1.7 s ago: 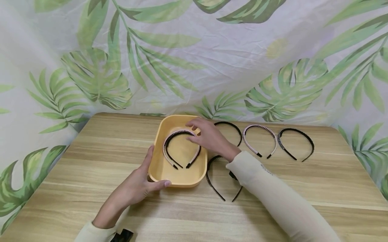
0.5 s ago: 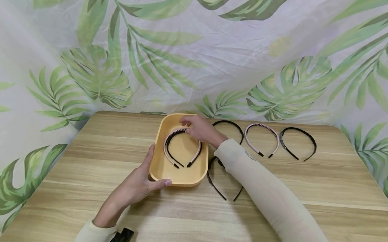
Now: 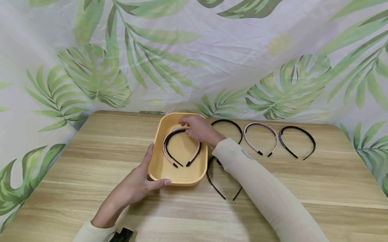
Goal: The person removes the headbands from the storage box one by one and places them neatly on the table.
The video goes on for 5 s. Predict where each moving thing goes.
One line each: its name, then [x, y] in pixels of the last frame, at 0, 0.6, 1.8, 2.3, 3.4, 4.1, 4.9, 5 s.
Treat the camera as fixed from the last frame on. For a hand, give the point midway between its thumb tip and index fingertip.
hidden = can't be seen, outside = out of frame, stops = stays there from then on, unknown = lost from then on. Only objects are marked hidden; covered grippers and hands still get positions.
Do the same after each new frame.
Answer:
pink toothed headband: [182, 146] [182, 146] [182, 146] [181, 148] [180, 148] [188, 148] [221, 157] [225, 158]
right hand: [175, 127] [177, 127] [176, 126] [175, 129] [175, 128] [187, 127] [216, 134] [220, 135]

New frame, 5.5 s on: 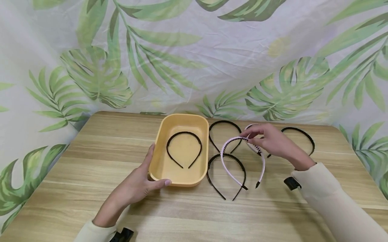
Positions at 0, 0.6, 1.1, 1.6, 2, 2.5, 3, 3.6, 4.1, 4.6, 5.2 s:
pink toothed headband: [243, 161] [255, 167] [263, 174] [269, 179] stops
right hand: [236, 138] [249, 145] [256, 151] [260, 155] [262, 156] [262, 156] [262, 156] [260, 155] [258, 151] [253, 147] [239, 141]

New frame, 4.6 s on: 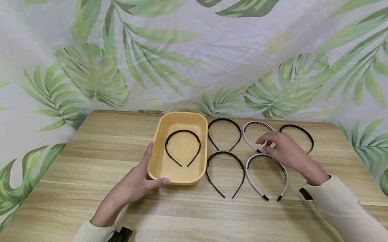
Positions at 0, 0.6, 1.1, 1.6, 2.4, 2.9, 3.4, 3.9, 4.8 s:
right hand: [252, 145] [238, 139] [225, 135] [210, 133] [188, 130] [178, 127] [175, 125] [172, 125] [175, 128]

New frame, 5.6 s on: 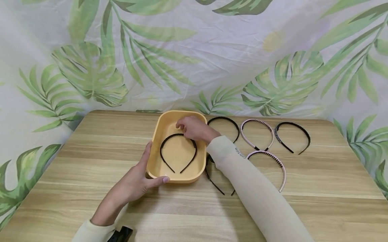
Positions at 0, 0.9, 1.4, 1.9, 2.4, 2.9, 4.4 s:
black toothed headband: [178, 152] [177, 151] [177, 151] [177, 151] [176, 147] [178, 143] [237, 141]
right hand: [175, 129] [174, 131] [174, 132] [172, 131] [172, 127] [174, 122] [230, 120]

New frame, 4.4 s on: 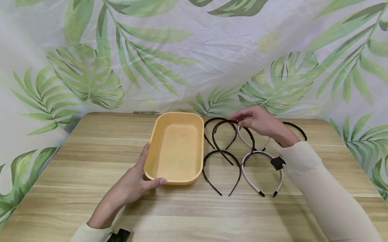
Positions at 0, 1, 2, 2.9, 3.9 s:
black toothed headband: [233, 142] [276, 154] [300, 169] [305, 175] [303, 176]
right hand: [226, 121] [262, 132] [285, 147] [291, 153] [292, 154]

